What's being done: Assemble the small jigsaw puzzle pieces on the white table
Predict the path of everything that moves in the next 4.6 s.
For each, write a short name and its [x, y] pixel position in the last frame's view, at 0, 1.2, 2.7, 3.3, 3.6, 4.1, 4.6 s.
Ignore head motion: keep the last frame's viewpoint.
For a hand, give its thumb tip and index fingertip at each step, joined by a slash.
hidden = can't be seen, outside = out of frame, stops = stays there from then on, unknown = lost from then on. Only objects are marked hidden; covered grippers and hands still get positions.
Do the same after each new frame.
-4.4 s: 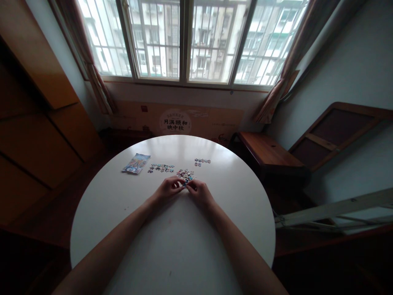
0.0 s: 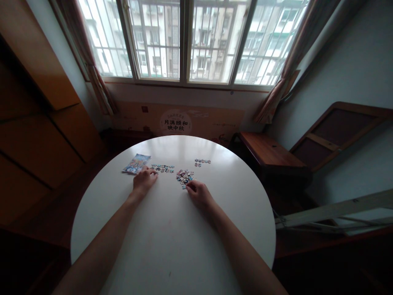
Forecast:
left hand: [157, 175]/[156, 173] [158, 173]/[156, 174] [157, 173]/[155, 171] [181, 190]/[186, 186] [179, 186]/[183, 181] stops
right hand: [188, 188]/[186, 189] [188, 188]/[186, 189] [188, 188]/[186, 189] [189, 186]/[186, 187] [197, 183]/[194, 177] [195, 184]/[194, 179] [197, 183]/[195, 182]

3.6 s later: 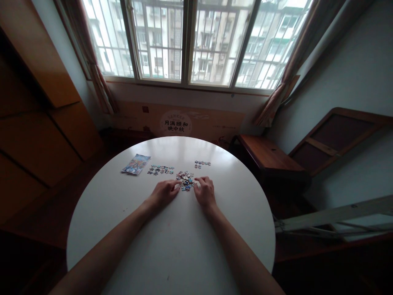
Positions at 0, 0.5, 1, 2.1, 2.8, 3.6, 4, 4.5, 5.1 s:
right hand: [197, 185]/[194, 179] [194, 186]/[193, 181] [196, 185]/[194, 184] [190, 187]/[189, 189] [188, 186]/[188, 188] [188, 188]/[188, 188] stops

